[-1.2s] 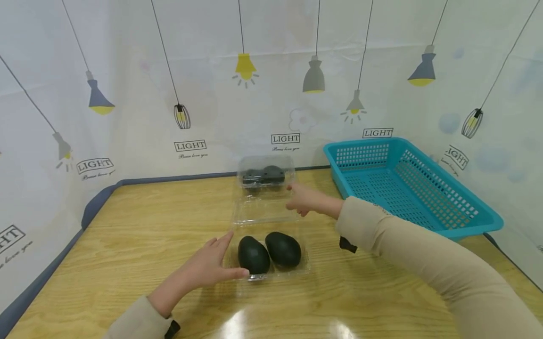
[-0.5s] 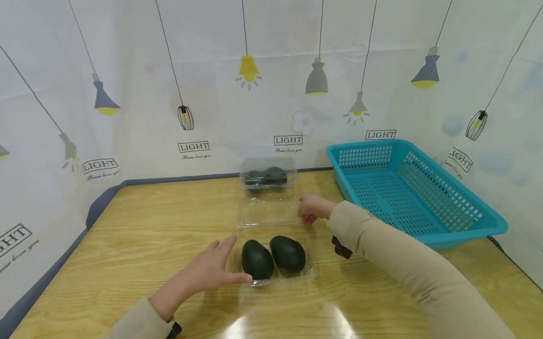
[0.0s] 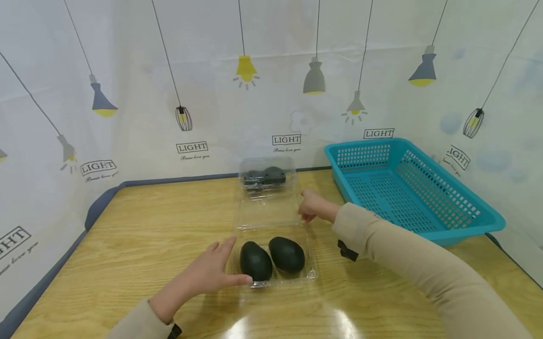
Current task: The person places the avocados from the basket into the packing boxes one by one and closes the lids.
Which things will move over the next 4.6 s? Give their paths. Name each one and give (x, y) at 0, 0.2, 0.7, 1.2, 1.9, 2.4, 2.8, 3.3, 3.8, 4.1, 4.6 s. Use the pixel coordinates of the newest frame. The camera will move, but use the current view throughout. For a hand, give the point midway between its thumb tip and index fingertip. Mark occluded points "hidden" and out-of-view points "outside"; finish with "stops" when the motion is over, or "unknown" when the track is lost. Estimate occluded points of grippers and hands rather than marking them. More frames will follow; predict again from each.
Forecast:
clear plastic clamshell box with two avocados: (272, 244) (273, 245) (272, 242) (272, 236) (272, 239) (272, 240) (272, 239) (273, 239) (273, 239) (271, 238) (262, 234)
left hand: (246, 250) (246, 252) (247, 252) (249, 242) (237, 241) (239, 250) (240, 250) (240, 250) (236, 239) (273, 252) (266, 248)
right hand: (300, 200) (301, 202) (298, 193) (302, 180) (310, 231) (311, 243) (307, 244) (308, 244) (309, 236) (306, 238) (303, 236)

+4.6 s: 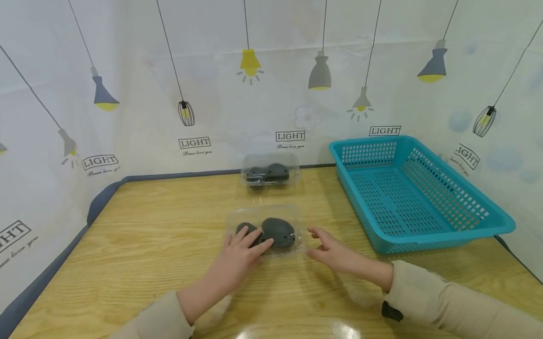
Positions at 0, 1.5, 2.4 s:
clear plastic clamshell box with two avocados: (265, 233) (206, 187) (208, 178)
left hand: (269, 247) (207, 192) (209, 181)
right hand: (306, 235) (305, 228) (310, 219)

